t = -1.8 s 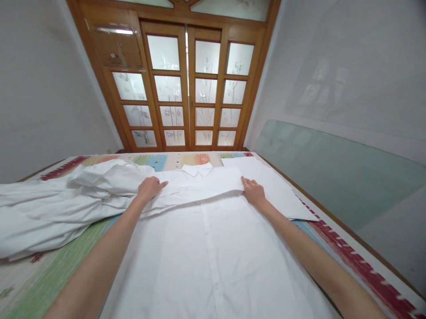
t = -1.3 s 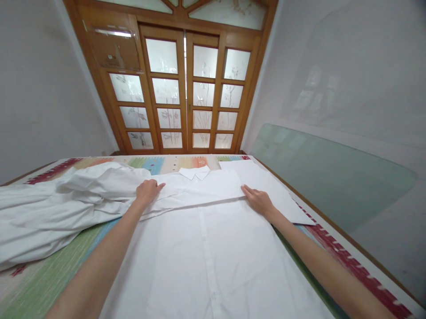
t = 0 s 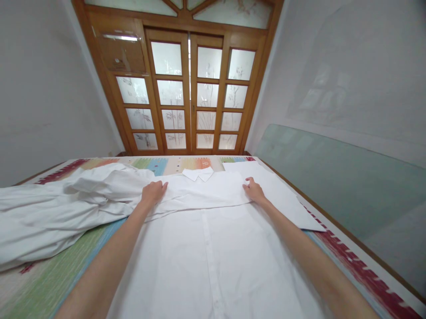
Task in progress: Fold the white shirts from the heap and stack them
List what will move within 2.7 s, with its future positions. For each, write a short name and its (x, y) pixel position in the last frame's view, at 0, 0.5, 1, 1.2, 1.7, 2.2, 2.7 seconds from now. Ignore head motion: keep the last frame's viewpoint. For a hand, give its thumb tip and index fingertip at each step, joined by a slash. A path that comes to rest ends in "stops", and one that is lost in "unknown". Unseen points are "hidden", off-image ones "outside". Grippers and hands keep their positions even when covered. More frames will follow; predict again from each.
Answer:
left hand: (166, 183)/(160, 189) (176, 181)/(173, 180) (191, 198)/(187, 187) stops
right hand: (245, 185)/(246, 180) (246, 187)/(243, 184) (224, 183)/(221, 182) (223, 180)/(222, 180) (227, 176)/(227, 177) (236, 176)/(233, 175) (238, 174)/(236, 170)

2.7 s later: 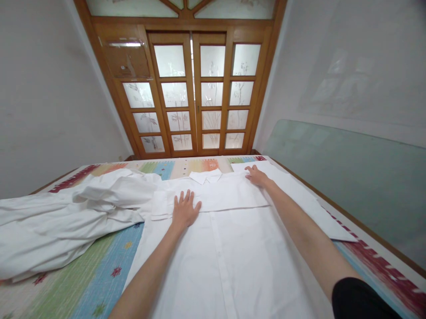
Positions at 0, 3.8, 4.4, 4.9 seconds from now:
white collared button-up shirt: (216, 237) (220, 246) stops
heap of crumpled white shirts: (75, 217) (66, 222) stops
left hand: (200, 203)/(193, 193) (27, 193)/(27, 200) (62, 228)/(62, 218) (22, 216)/(25, 221)

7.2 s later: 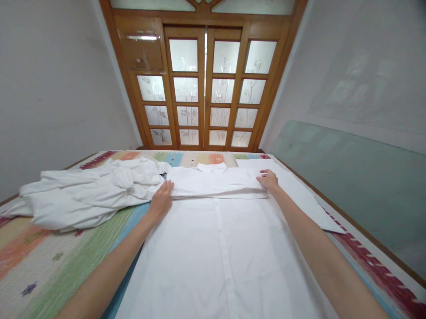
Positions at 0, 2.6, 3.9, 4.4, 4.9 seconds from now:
right hand: (257, 179)/(260, 173) (241, 186)/(245, 179) (242, 185)/(249, 179) (221, 193)/(219, 185) (241, 186)/(248, 179)

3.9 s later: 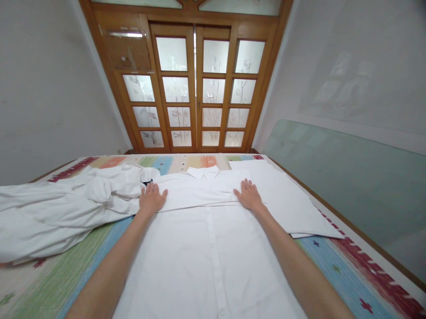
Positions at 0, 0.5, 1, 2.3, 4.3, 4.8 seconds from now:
left hand: (165, 191)/(155, 186) (175, 198)/(172, 190) (174, 199)/(167, 189) (159, 293)/(158, 255) outside unknown
right hand: (235, 190)/(242, 182) (213, 201)/(211, 191) (234, 191)/(242, 183) (272, 317)/(253, 274) outside outside

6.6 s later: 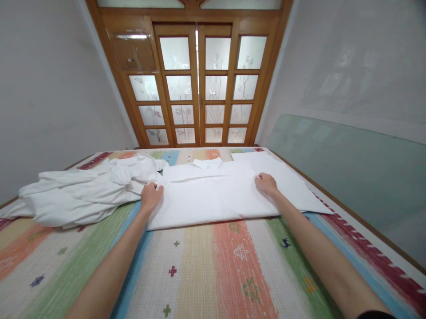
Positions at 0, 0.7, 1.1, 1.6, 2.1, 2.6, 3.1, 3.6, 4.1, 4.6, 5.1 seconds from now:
white collared button-up shirt: (213, 195) (214, 203) (222, 248) (222, 248) (216, 227) (213, 217) stops
left hand: (160, 186)/(160, 191) (164, 197)/(159, 193) (154, 238)/(149, 229) (153, 226)/(148, 228) (143, 189)/(143, 190) (157, 184)/(155, 187) (159, 187)/(156, 189) (184, 180)/(184, 177) (200, 194)/(200, 186) (172, 196)/(169, 188) (151, 196)/(152, 194)
right hand: (258, 179)/(256, 180) (260, 185)/(262, 185) (283, 218)/(283, 219) (285, 204)/(292, 215) (276, 175)/(281, 186) (258, 176)/(260, 180) (258, 179)/(261, 181) (228, 183)/(226, 180) (217, 191)/(217, 183) (246, 189)/(253, 181) (261, 184)/(264, 181)

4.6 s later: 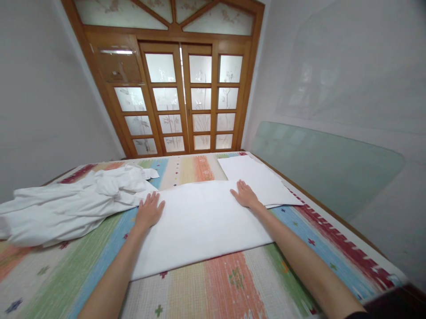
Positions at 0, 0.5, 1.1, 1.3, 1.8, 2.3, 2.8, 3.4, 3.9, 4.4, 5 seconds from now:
left hand: (162, 203)/(158, 196) (140, 205)/(141, 203) (154, 200)/(149, 204) (154, 198)/(151, 202) (153, 200)/(150, 201) (148, 202)/(144, 198) (160, 197)/(162, 192) (176, 197)/(172, 192) (158, 197)/(158, 194) (202, 216)/(201, 204) (166, 250)/(169, 228)
right hand: (232, 191)/(238, 183) (244, 185)/(247, 182) (242, 184)/(245, 188) (244, 182)/(248, 187) (248, 186)/(249, 189) (247, 185)/(249, 185) (232, 182)/(233, 182) (208, 193)/(209, 186) (239, 188)/(240, 182) (211, 211)/(207, 200) (244, 224)/(239, 209)

